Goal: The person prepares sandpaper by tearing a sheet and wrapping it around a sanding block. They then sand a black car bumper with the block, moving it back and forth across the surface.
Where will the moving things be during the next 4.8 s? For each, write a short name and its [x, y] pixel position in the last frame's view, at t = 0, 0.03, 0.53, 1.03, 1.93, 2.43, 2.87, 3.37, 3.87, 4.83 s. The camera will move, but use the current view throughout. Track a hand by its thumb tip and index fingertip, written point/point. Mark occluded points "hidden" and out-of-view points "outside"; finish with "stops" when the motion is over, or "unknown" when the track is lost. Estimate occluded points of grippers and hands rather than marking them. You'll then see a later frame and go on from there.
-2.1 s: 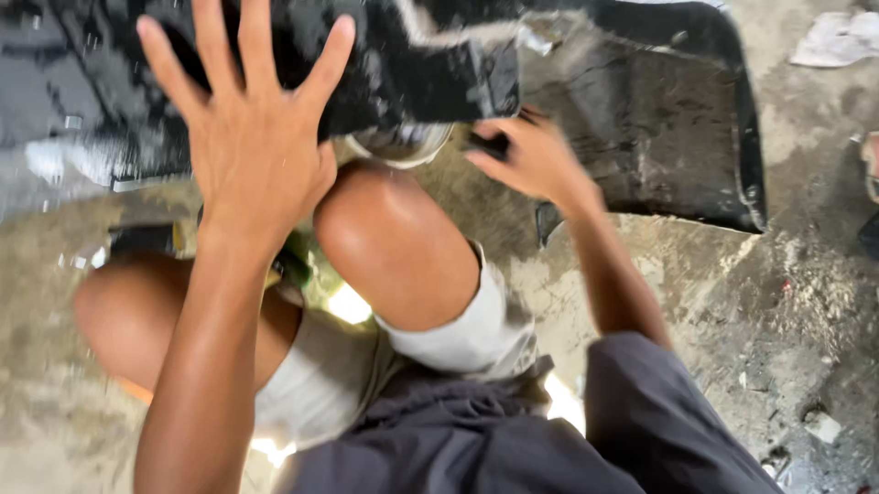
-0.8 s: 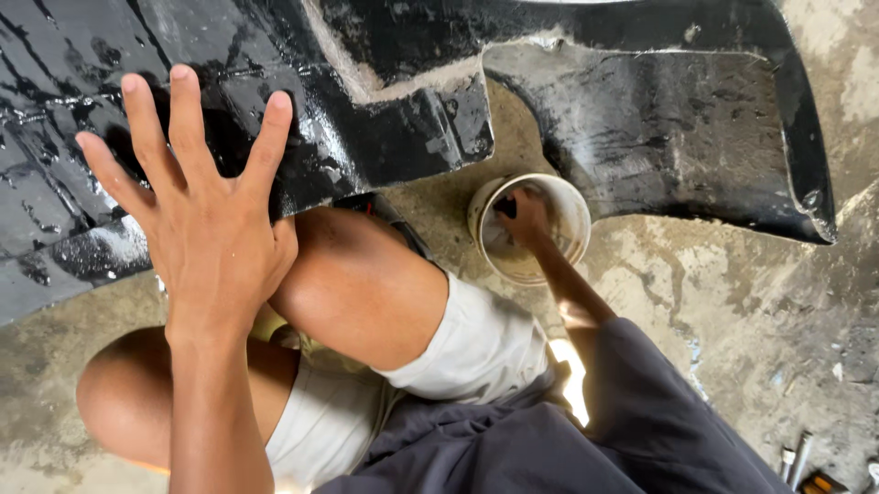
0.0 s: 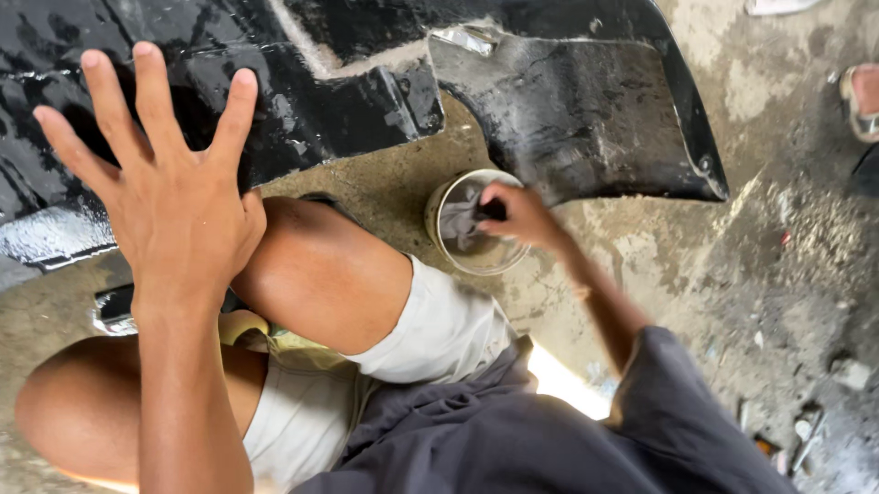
sanding block wrapped in black sandpaper: [492, 210] [478, 213] [517, 199] [571, 184] [525, 216] [640, 6] [625, 11] [609, 16] [672, 2] outside
left hand: [226, 199]/[237, 111] [229, 199]/[237, 111] [210, 214]/[234, 124] [213, 204]/[241, 110] [238, 209]/[250, 122] [225, 198]/[246, 125] [214, 198]/[241, 126] [216, 202]/[245, 128] [215, 191]/[245, 118] [234, 170]/[253, 83]
right hand: [486, 223]/[488, 200] [475, 225]/[477, 202] [512, 207]/[536, 185] [554, 210]/[599, 171] [518, 210]/[526, 210] [642, 26]/[662, 18] [628, 29]/[635, 16] [609, 18]/[620, 7] [665, 15]/outside outside

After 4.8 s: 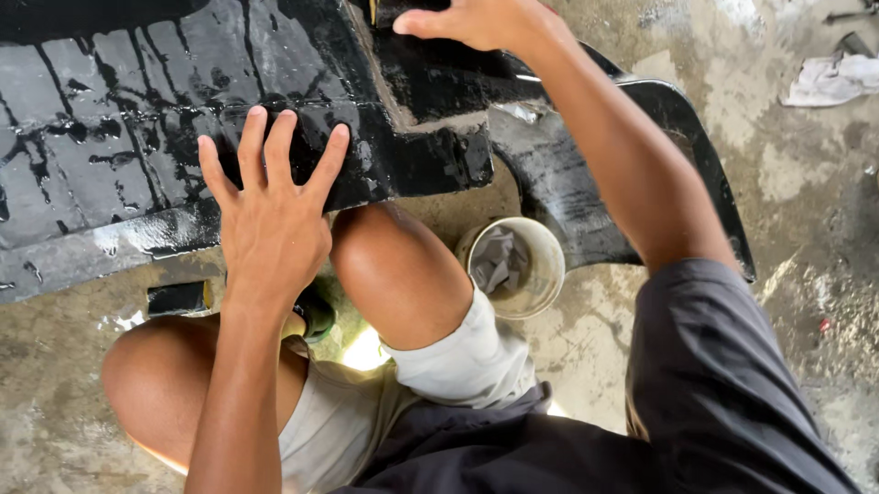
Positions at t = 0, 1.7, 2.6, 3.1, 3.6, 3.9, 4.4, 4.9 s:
sanding block wrapped in black sandpaper: [405, 11] [429, 8] [465, 46] [484, 66] [468, 83] [537, 82] [500, 76] [458, 72]
left hand: [309, 200]/[342, 132] [335, 195]/[363, 128] [335, 195]/[364, 126] [331, 194]/[363, 125] [338, 195]/[365, 130] stops
right hand: [436, 41]/[467, 27] [434, 50]/[428, 19] unknown

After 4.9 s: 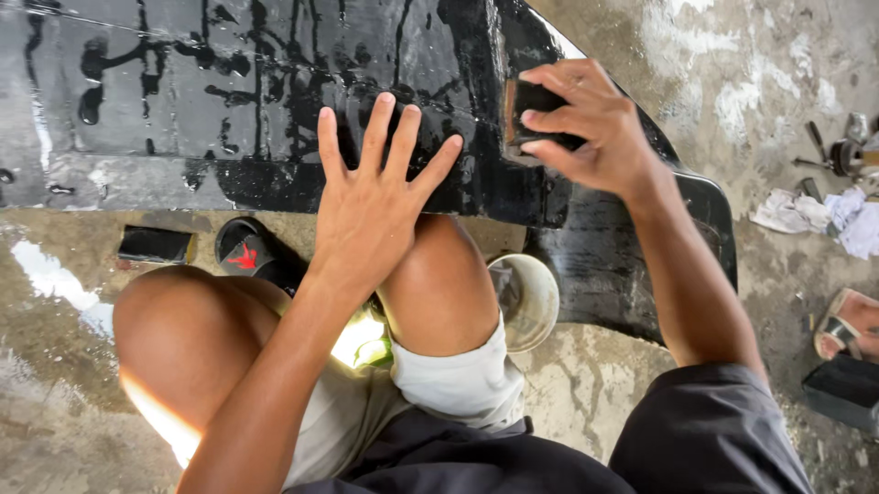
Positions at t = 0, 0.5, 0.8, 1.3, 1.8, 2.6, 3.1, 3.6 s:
sanding block wrapped in black sandpaper: [541, 117] [552, 102] [549, 80] [559, 126] [561, 93] [554, 109] [579, 143] [614, 130]
right hand: [540, 141]/[543, 116] [535, 139]/[538, 116] [537, 126]/[541, 104] [541, 138]/[544, 117] [552, 132]/[554, 107] [555, 141]/[561, 120] [571, 167]/[579, 146] [594, 137]/[598, 120]

